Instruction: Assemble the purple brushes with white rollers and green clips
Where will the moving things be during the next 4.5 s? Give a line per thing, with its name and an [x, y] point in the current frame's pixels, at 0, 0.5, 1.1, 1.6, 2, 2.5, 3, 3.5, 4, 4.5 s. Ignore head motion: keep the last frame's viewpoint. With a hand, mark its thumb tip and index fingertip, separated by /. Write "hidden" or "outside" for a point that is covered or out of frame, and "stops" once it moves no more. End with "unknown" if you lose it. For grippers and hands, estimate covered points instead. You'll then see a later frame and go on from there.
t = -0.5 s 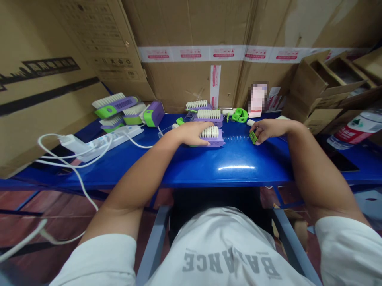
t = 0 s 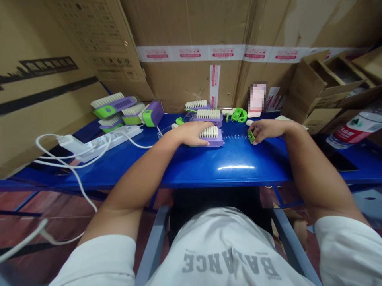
right hand: [253, 146]/[245, 139] [250, 147]/[245, 138] [249, 147]/[246, 138] [247, 147]/[242, 138] [246, 147]/[240, 138] [248, 146]/[242, 138] [248, 145]/[239, 135] [246, 146]/[241, 136] stops

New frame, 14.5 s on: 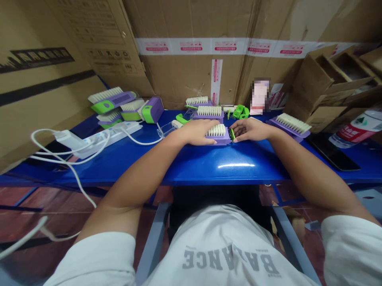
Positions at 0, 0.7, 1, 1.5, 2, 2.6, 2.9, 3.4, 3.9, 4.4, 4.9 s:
right hand: [233, 144]/[229, 132] [232, 144]/[228, 132] [232, 144]/[228, 132] [231, 144]/[227, 133] [231, 145]/[228, 132] [231, 145]/[229, 132] [231, 145]/[228, 132] [234, 142]/[231, 133] [235, 143]/[230, 140] stops

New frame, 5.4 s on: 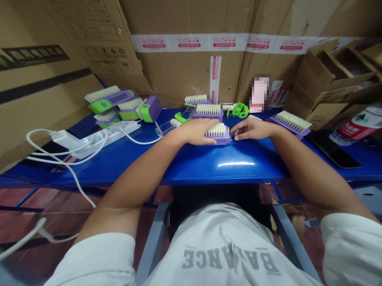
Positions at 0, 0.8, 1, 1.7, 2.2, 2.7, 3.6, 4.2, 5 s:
right hand: [234, 142]/[229, 137] [228, 134]/[232, 124] [229, 134]/[231, 124] [229, 134]/[231, 123] [230, 134]/[228, 123] [229, 136]/[228, 123] [229, 133]/[232, 124] [229, 141]/[237, 132] [232, 142]/[234, 132]

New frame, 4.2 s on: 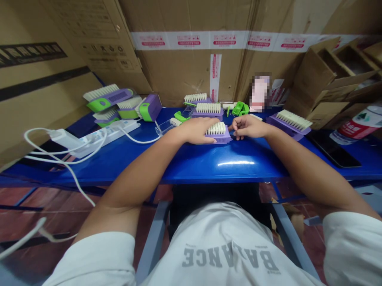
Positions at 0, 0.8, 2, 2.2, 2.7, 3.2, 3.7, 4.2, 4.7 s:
right hand: [229, 140]/[237, 131] [231, 141]/[233, 131] [228, 138]/[233, 127] [230, 141]/[232, 129] [232, 141]/[232, 129] [233, 138]/[235, 127] [234, 137]/[234, 126] [235, 133]/[234, 125] [236, 131]/[236, 127]

